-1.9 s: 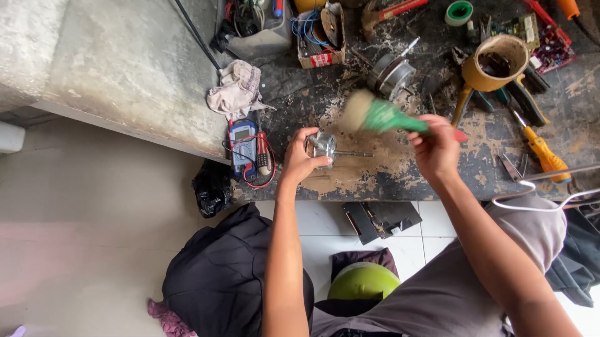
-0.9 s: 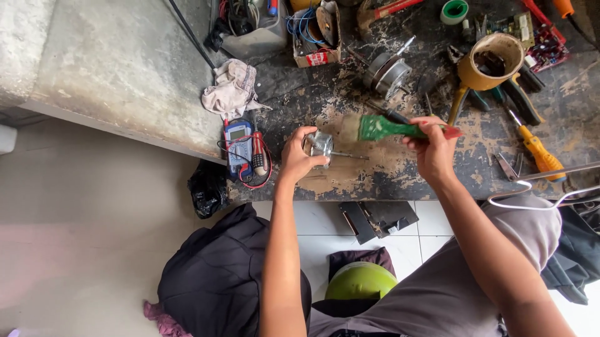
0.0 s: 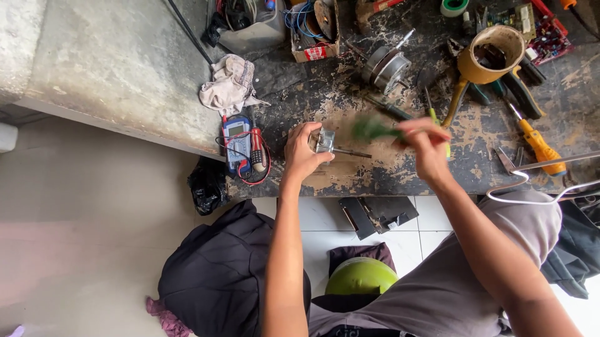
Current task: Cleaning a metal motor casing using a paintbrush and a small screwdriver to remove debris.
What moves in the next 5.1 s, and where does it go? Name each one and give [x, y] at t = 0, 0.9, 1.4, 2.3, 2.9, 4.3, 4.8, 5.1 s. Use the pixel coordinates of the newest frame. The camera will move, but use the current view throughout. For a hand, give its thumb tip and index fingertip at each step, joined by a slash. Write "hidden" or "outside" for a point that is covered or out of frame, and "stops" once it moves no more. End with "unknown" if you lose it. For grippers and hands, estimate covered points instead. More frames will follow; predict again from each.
green paintbrush with red tip: [384, 130] [385, 124] [368, 134] [375, 125] [385, 116] [375, 136] stops
left hand: [331, 159]/[320, 128] [315, 166]/[309, 120] [311, 160]/[310, 120] [310, 156]/[323, 116] [309, 155]/[316, 118] stops
right hand: [409, 127]/[399, 127] [419, 126]/[410, 118] [399, 129]/[394, 129] [410, 128]/[404, 122] [417, 122]/[412, 117] [399, 133]/[394, 132] [397, 133]/[394, 130] [400, 133]/[397, 128]

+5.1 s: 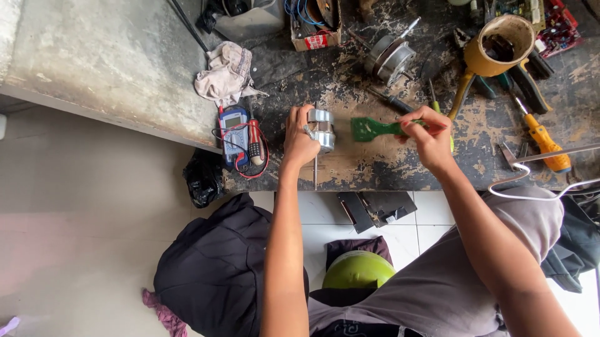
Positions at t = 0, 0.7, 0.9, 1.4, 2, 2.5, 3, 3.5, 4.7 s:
green paintbrush with red tip: [382, 128] [385, 122] [375, 124] [391, 103] [382, 112] [378, 124] [390, 107] [393, 108] [382, 134]
left hand: [311, 144]/[314, 110] [312, 142]/[314, 110] [313, 142]/[314, 110] [319, 153]/[309, 113] [334, 151]/[298, 118] [338, 148]/[292, 127] stops
right hand: [403, 125]/[401, 120] [405, 124]/[403, 117] [407, 125]/[403, 117] [420, 110]/[416, 104] [414, 112]/[413, 107] [414, 119]/[411, 114] [424, 109]/[421, 106] [418, 106]/[417, 102] [416, 122]/[413, 121]

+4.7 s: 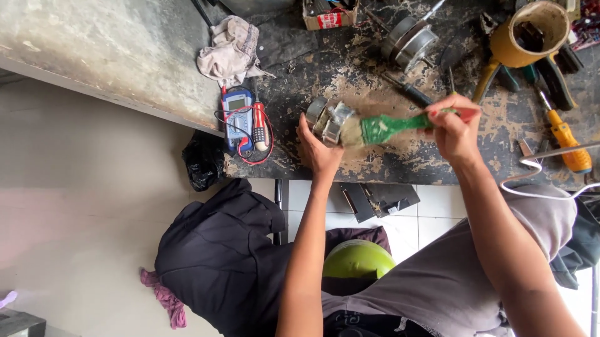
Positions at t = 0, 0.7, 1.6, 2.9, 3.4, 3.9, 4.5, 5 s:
green paintbrush with red tip: [396, 125] [396, 120] [408, 104] [402, 100] [392, 106] [408, 103] [408, 111] [408, 114]
right hand: [433, 114]/[430, 113] [437, 109]/[435, 106] [448, 104]/[449, 106] [433, 102]/[433, 97] [430, 105]/[429, 102] [445, 99]/[444, 96] [447, 108]/[446, 104] [445, 110]/[443, 107]

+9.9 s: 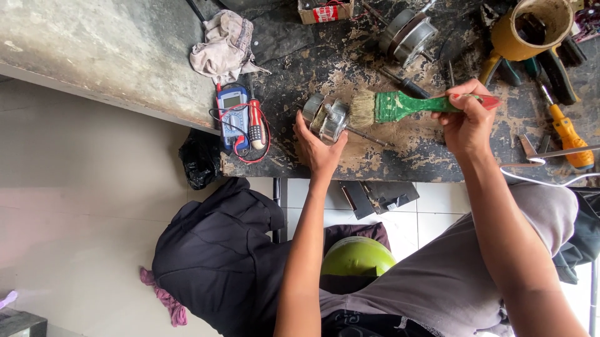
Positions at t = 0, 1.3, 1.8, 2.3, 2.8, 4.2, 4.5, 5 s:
right hand: [452, 101]/[452, 97] [444, 102]/[443, 99] [436, 100]/[438, 100] [442, 103]/[440, 99] [452, 101]/[451, 97] [444, 98]/[442, 96] [439, 100]/[438, 97] [442, 101]/[442, 99]

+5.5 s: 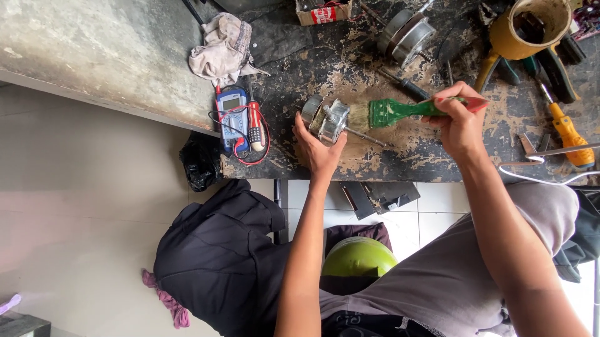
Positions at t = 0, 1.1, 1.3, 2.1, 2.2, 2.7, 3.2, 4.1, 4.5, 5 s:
right hand: [437, 102]/[438, 101] [449, 101]/[450, 98] [431, 102]/[432, 102] [438, 100]/[437, 96] [450, 97]/[447, 93] [437, 102]/[436, 99] [449, 100]/[447, 96] [434, 104]/[434, 100] [441, 105]/[441, 102] [440, 104]/[440, 102]

